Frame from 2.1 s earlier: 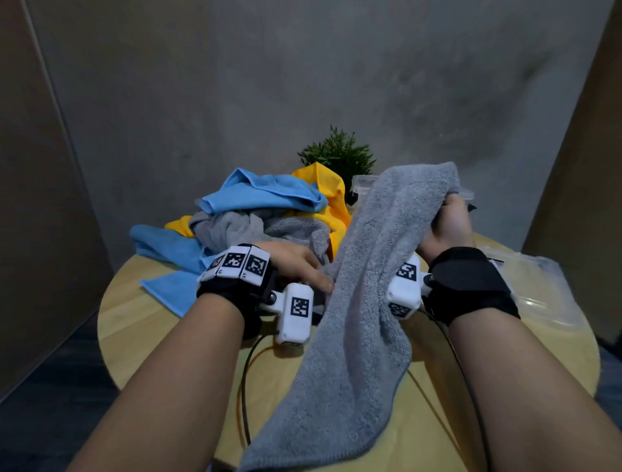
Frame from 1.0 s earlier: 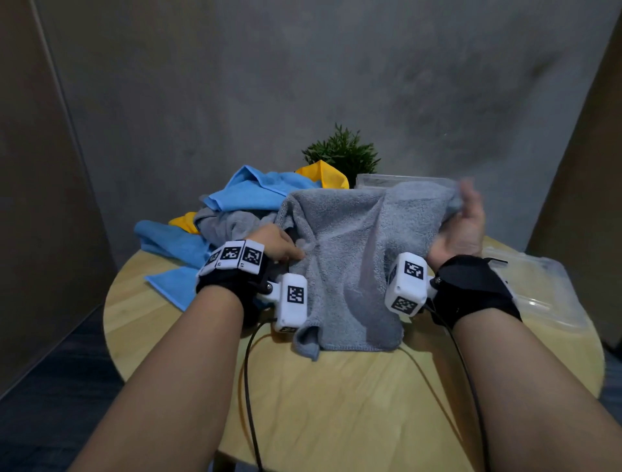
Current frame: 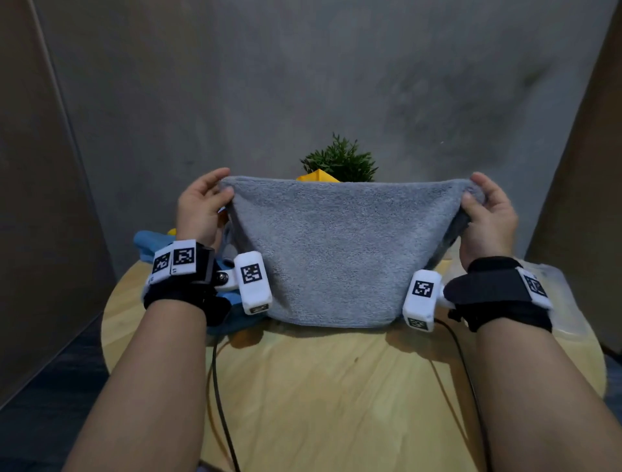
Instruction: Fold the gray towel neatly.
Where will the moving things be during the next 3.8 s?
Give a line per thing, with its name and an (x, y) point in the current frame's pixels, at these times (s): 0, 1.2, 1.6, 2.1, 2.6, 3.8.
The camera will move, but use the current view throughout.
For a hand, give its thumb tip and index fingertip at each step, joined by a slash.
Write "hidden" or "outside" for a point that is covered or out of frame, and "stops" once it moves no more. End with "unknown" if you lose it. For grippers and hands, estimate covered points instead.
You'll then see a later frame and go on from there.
gray terry towel: (342, 248) (341, 256) (354, 242) (341, 261) (369, 230) (356, 236)
left hand: (232, 192)/(231, 174) (329, 235)/(320, 208) (300, 203)/(310, 200) (337, 222)/(314, 200) (352, 232)/(352, 226) (272, 199)/(277, 193)
right hand: (460, 198)/(471, 177) (352, 198)/(352, 203) (402, 199)/(396, 191) (334, 211)/(331, 207) (383, 155)/(383, 155) (451, 186)/(459, 178)

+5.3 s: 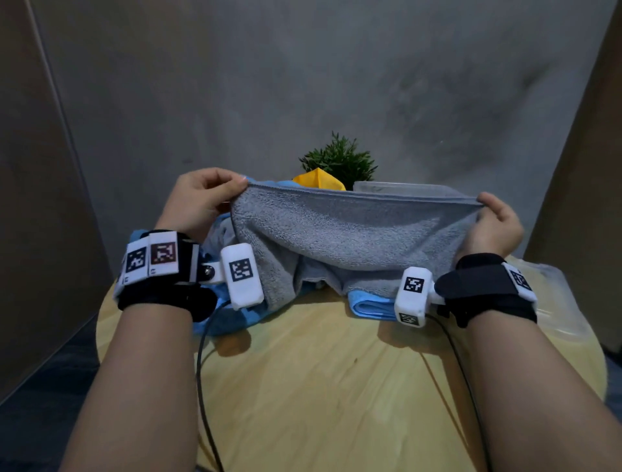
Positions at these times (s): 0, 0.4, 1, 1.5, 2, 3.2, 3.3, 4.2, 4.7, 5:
gray terry towel: (350, 238) (354, 242) (357, 268) (360, 274) (353, 250) (333, 258) (334, 258) (333, 224) (330, 235) (328, 238)
left hand: (245, 180)/(250, 191) (263, 206)/(263, 191) (266, 236)/(265, 245) (282, 252)/(276, 255) (241, 213)/(243, 215) (316, 209)/(317, 207) (313, 201)/(320, 204) (267, 149)/(285, 130) (248, 178)/(268, 171) (242, 183)/(262, 175)
right hand: (481, 216)/(477, 196) (510, 213)/(518, 197) (483, 230)/(485, 221) (484, 239)/(486, 229) (475, 229)/(479, 218) (312, 213)/(312, 206) (314, 211)/(317, 204) (376, 174)/(385, 197) (359, 186)/(355, 185) (378, 191)/(372, 158)

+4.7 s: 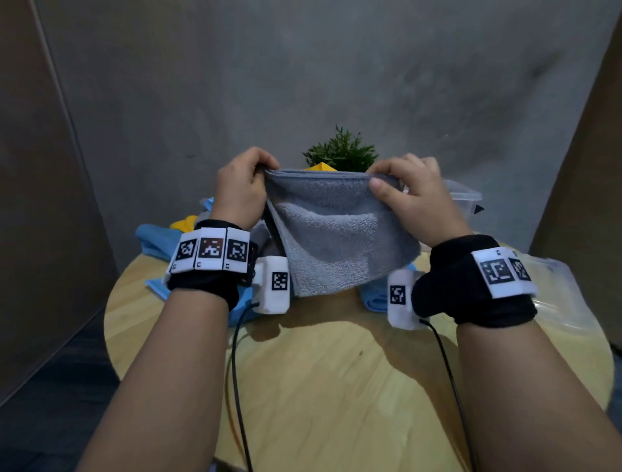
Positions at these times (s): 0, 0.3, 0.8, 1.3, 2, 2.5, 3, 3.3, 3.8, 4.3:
gray terry towel: (335, 229) (333, 232) (345, 256) (332, 222) (334, 263) (342, 269) (338, 219) (340, 205) (353, 202) (345, 214)
left hand: (253, 172)/(272, 165) (246, 177)/(266, 168) (356, 212)/(354, 169) (283, 157)/(273, 146) (294, 206)/(284, 203) (298, 255)/(285, 206) (283, 185)/(284, 179) (286, 199)/(286, 171) (300, 204)/(291, 205) (291, 182)/(305, 178)
right hand: (364, 180)/(360, 178) (384, 184)/(377, 151) (344, 193)/(373, 114) (375, 190)/(375, 189) (368, 236)/(376, 241) (379, 226)/(380, 241) (393, 202)/(392, 176) (388, 205)/(396, 176) (398, 189)/(403, 176) (401, 179)/(397, 196)

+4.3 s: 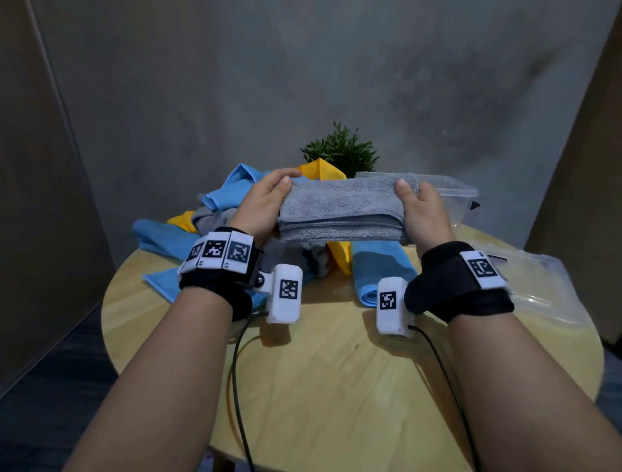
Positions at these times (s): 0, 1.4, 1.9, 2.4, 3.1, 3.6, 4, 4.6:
gray terry towel: (342, 209) (340, 218) (339, 241) (335, 247) (330, 227) (335, 198) (361, 204) (432, 246)
left hand: (289, 177)/(302, 174) (280, 156)/(282, 162) (298, 173)/(289, 179) (332, 179)/(318, 179) (333, 179)/(317, 162) (301, 157)/(288, 160) (343, 219)/(337, 166) (392, 277)/(394, 248)
right hand: (398, 174)/(393, 192) (408, 177)/(401, 159) (383, 195)/(402, 172) (335, 186)/(345, 180) (355, 165)/(366, 148) (335, 232)/(333, 200) (356, 207)/(361, 189) (443, 255)/(418, 235)

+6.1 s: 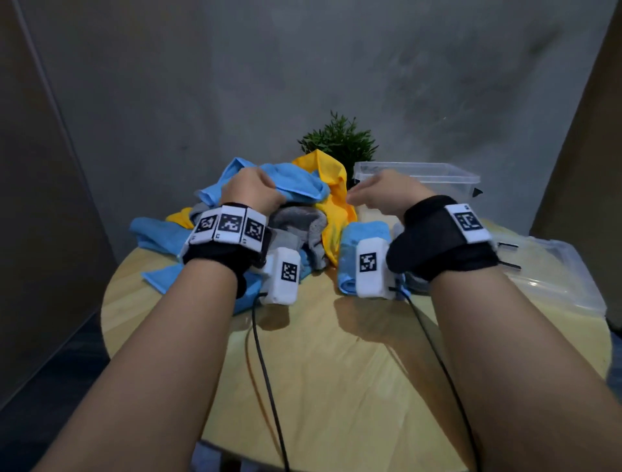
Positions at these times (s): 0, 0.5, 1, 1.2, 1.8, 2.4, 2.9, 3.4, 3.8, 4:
smooth gray towel with tag: (296, 229) (280, 232) (310, 217) (313, 224) (332, 210) (338, 214) (334, 211) (341, 194) (341, 209) (351, 192)
light blue cloth: (282, 181) (282, 181) (282, 181) (282, 181) (255, 187) (222, 198) stops
left hand: (283, 195)/(277, 190) (279, 188)/(279, 193) (287, 189)/(250, 170) (292, 187)/(237, 150) (218, 212)/(202, 202) (337, 183)/(327, 180) (288, 186)/(287, 195) (276, 203)/(247, 221) (304, 200)/(301, 188) (270, 188)/(258, 187)
right hand: (345, 196)/(347, 196) (310, 193)/(305, 216) (354, 178)/(344, 181) (336, 179)/(324, 188) (372, 180)/(364, 184) (327, 209)/(323, 176) (355, 207)/(350, 175) (395, 178)/(417, 133) (367, 167)/(358, 156) (418, 144)/(412, 134)

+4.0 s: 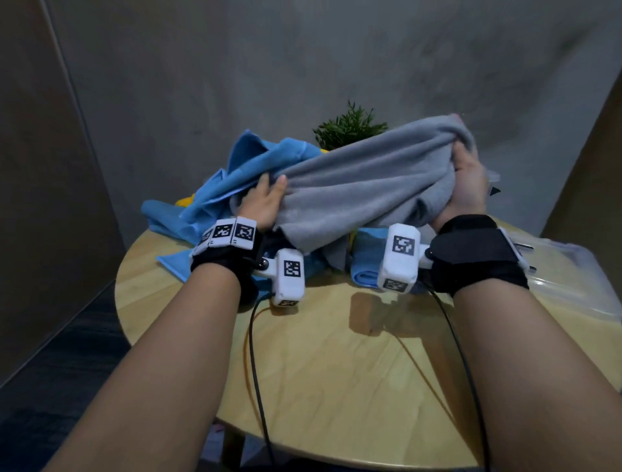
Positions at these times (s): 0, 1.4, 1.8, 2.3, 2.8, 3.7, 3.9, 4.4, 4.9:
smooth gray towel with tag: (369, 183) (348, 193) (358, 200) (349, 219) (343, 233) (362, 201) (353, 198) (339, 213) (349, 216)
left hand: (287, 175)/(273, 174) (240, 147)/(219, 149) (237, 136)/(220, 124) (245, 163)/(232, 137) (329, 201)/(307, 128) (297, 186)/(284, 192) (275, 174)/(272, 169) (301, 173)/(293, 143) (308, 178)/(322, 171)
right hand: (443, 137)/(437, 127) (434, 182)/(464, 137) (480, 142)/(487, 137) (464, 162)/(480, 154) (386, 178)/(364, 136) (449, 124)/(452, 144) (446, 139)/(444, 151) (353, 184)/(345, 155) (384, 133)/(370, 136)

